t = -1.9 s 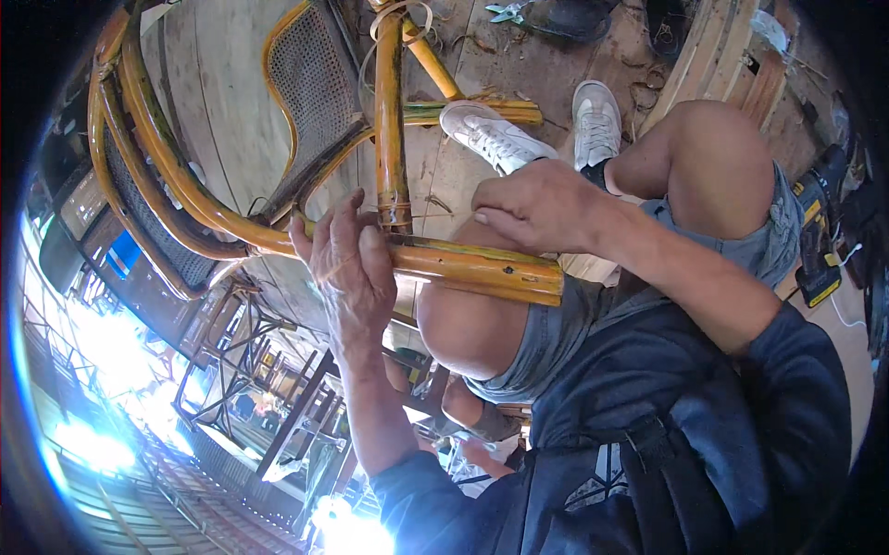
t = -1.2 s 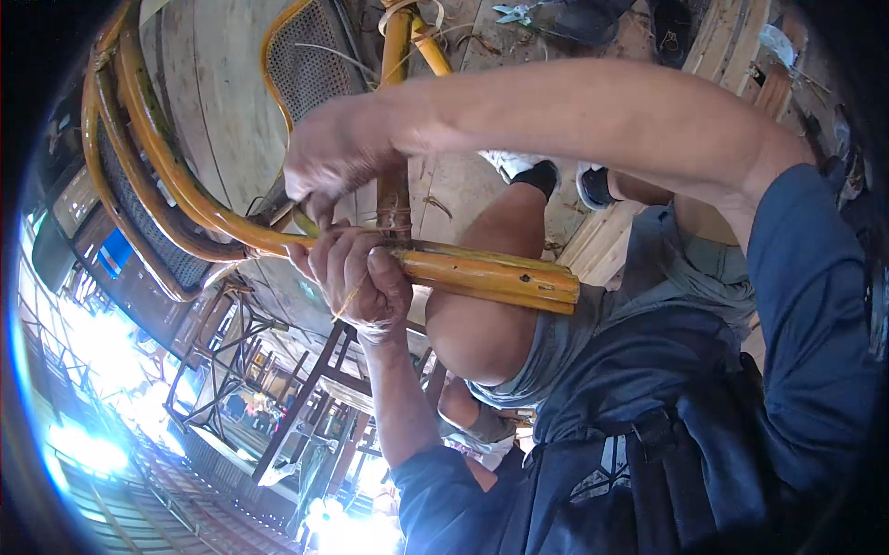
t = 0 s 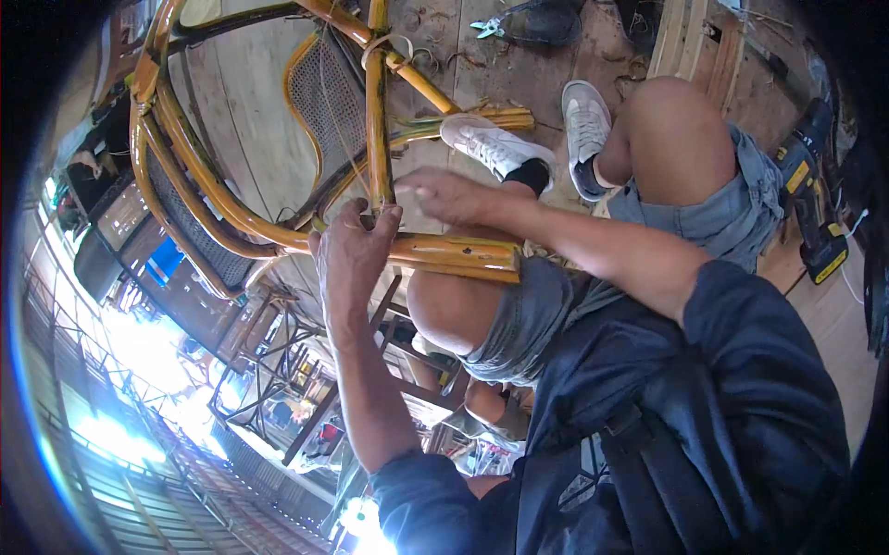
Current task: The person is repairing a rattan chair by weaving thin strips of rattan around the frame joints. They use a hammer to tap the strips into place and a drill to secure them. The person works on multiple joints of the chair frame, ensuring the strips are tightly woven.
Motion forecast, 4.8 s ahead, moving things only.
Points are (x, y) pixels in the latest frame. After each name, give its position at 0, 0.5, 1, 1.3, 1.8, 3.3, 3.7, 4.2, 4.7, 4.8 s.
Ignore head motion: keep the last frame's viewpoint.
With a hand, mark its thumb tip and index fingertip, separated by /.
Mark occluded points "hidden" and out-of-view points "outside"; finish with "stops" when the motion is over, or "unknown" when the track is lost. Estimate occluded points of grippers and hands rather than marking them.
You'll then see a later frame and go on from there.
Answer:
rattan chair with cane mesh: (328, 111) (331, 109) (327, 112) (326, 111) (304, 146) (315, 130) (298, 131) (298, 122) stops
long thin rattan strip: (347, 146) (394, 215) (400, 217) (420, 207) (424, 202) (427, 205) (429, 205) stops
left hand: (392, 212)/(361, 215) (386, 213)/(365, 217) (392, 214)/(370, 219) (357, 241)/(316, 218) (337, 275)/(344, 262) (410, 276)/(435, 241) (415, 262)/(442, 235) (410, 266)/(439, 233) (407, 275)/(442, 229) (413, 272)/(448, 227)
right hand: (411, 202)/(396, 194) (409, 214)/(412, 213) (413, 215)/(418, 213) (438, 203)/(442, 201) (444, 180)/(444, 171) (459, 186)/(456, 194) (465, 185)/(456, 191) (461, 188)/(454, 192) (464, 180)/(455, 186) (465, 180)/(457, 186)

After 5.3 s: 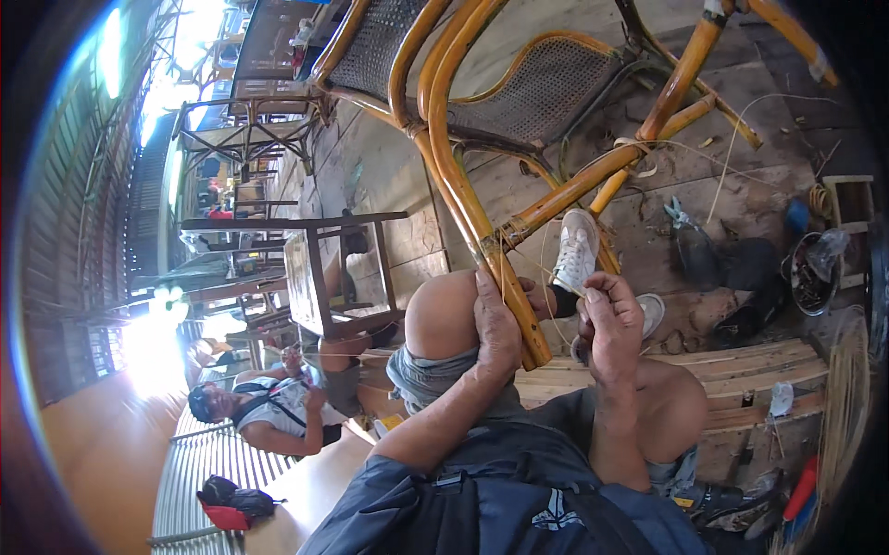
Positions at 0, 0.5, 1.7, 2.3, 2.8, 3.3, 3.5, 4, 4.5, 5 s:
long thin rattan strip: (549, 273) (561, 271) (578, 245) (676, 312) (730, 273) (587, 125) (590, 104) (572, 154) (632, 127) (600, 134)
left hand: (477, 276)/(525, 285) (476, 274)/(520, 280) (542, 223)/(510, 216) (531, 232)/(528, 199) (530, 216)/(525, 209) (511, 187)/(502, 186) (499, 192)/(489, 192) (509, 194)/(499, 196) (535, 164)/(530, 166) (523, 161)/(519, 159)
right hand: (590, 295)/(585, 285) (601, 279)/(595, 276) (594, 266)/(605, 259) (778, 378)/(786, 375) unknown

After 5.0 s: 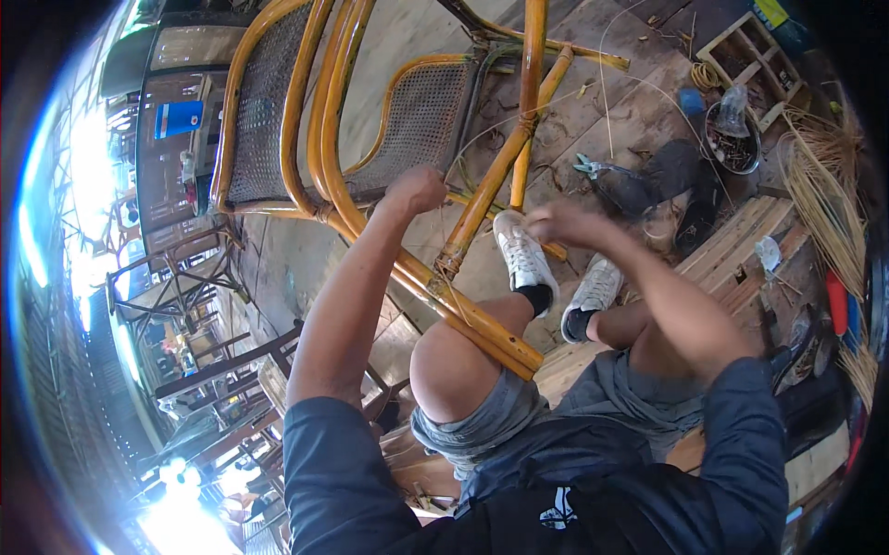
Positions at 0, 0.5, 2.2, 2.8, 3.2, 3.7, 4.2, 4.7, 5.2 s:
rattan chair with cane mesh: (420, 125) (420, 125) (401, 138) (434, 129) (444, 127) (441, 128) (408, 135) (411, 119) (419, 117)
long thin rattan strip: (493, 132) (471, 159) (434, 180) (556, 219) (574, 215) (574, 199) (548, 182) (479, 142) (478, 151)
left hand: (437, 190)/(432, 190) (457, 187)/(444, 184) (466, 246)/(450, 198) (461, 250)/(451, 213) (463, 250)/(452, 218) (465, 253)/(456, 222) (464, 247)/(448, 216) (466, 251)/(449, 212) (464, 255)/(446, 215)
right hand: (531, 235)/(531, 233) (459, 196)/(446, 199) (477, 207)/(471, 201) (521, 260)/(522, 247) (488, 190)/(475, 193) (468, 185)/(457, 189) (580, 137)/(580, 131) (475, 208)/(468, 206) (485, 217)/(482, 196)

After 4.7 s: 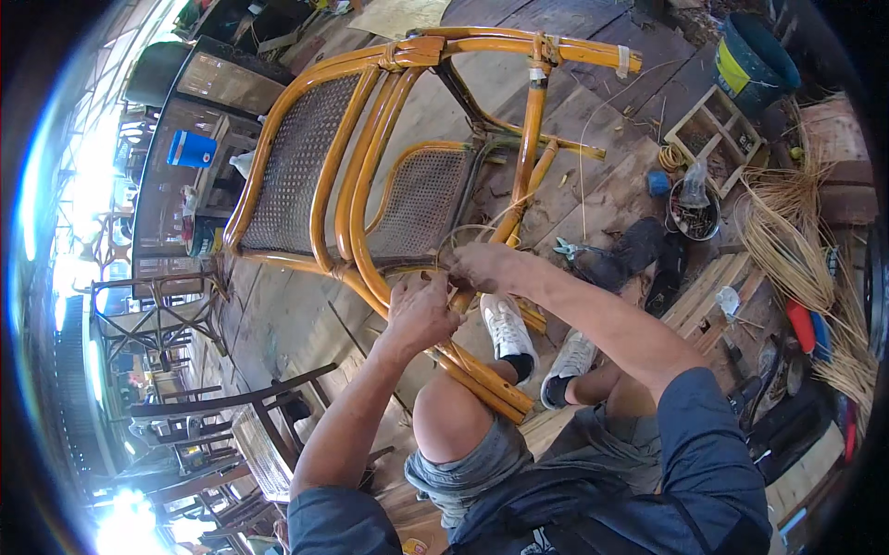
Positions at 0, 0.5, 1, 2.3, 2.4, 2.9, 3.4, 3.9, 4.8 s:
rattan chair with cane mesh: (424, 201) (429, 202) (429, 206) (427, 214) (428, 215) (453, 216) (466, 211) (471, 220) (447, 201)
long thin rattan strip: (472, 226) (473, 231) (475, 239) (580, 313) (487, 289) (465, 299) (481, 321) (470, 317) (467, 324)
left hand: (458, 318)/(444, 285) (456, 322)/(441, 287) (460, 316)/(442, 284) (458, 318)/(434, 323) (456, 319)/(432, 324) (456, 322)/(430, 326) (455, 315)/(444, 290) (452, 317)/(438, 301) (460, 308)/(436, 299)
right hand: (466, 283)/(459, 281) (474, 290)/(473, 272) (450, 322)/(447, 331) (628, 280)/(630, 252) (539, 283)/(542, 266) (488, 373)/(488, 373) (477, 325)/(471, 316) (458, 337)/(447, 326) (460, 332)/(459, 337)

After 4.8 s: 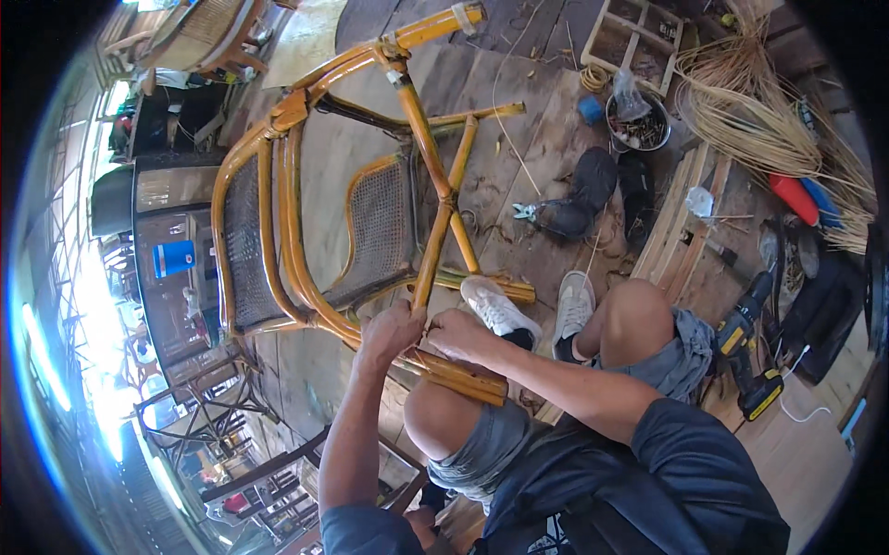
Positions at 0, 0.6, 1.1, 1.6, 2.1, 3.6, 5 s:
rattan chair with cane mesh: (378, 225) (373, 234) (328, 244) (311, 251) (306, 245) (407, 218) (343, 194)
left hand: (425, 315)/(407, 313) (436, 302)/(419, 306) (409, 293)/(385, 288) (393, 311)/(382, 301) (387, 316)/(379, 308) (395, 86)/(381, 82) (390, 88)/(399, 72)
right hand: (432, 337)/(437, 340) (436, 331)/(437, 332) (418, 59)/(410, 33) (437, 51)/(444, 5) (438, 39)/(428, 28) (764, 313)/(764, 304) (709, 423)/(715, 418)

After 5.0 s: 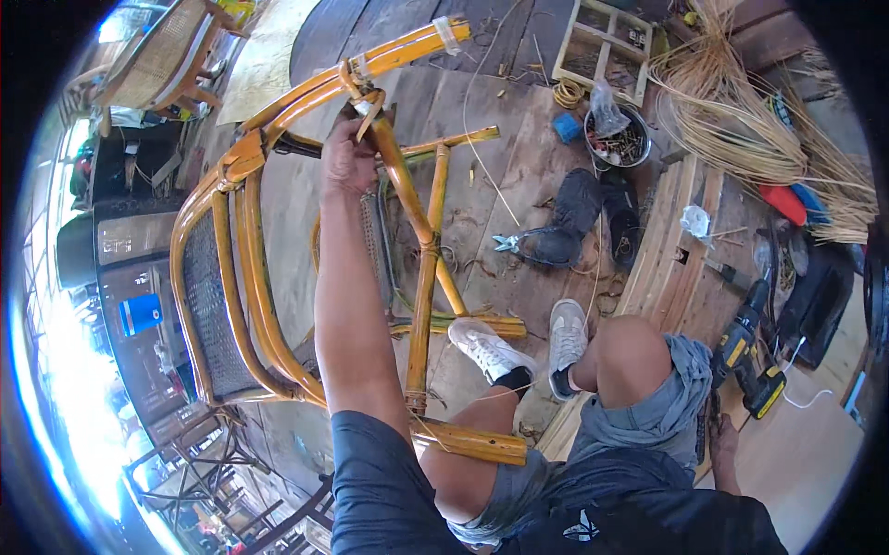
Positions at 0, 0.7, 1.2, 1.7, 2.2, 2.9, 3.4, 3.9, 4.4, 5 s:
rattan chair with cane mesh: (317, 250) (316, 272) stops
old curled yellow binding strip: (368, 108) (380, 121) (376, 116) (439, 121) (412, 155) (384, 121) (419, 105) (493, 264) (532, 262) (589, 260)
left hand: (360, 118)/(368, 98) (407, 166)/(398, 154) (344, 142)/(353, 137) (356, 128)/(356, 121) (424, 179)/(409, 183) (376, 151)/(370, 155) (447, 150)/(418, 149) (346, 84)/(325, 93) (323, 24)/(306, 38) (364, 96)/(338, 99)
right hand: (714, 425)/(719, 418) (594, 219)/(584, 197) (438, 97)/(435, 108) (449, 105)/(445, 116) (431, 132)/(428, 143) (405, 171)/(406, 183) (437, 103)/(438, 116) (493, 218)/(500, 237) (597, 141)/(604, 144) (604, 254)/(605, 251)

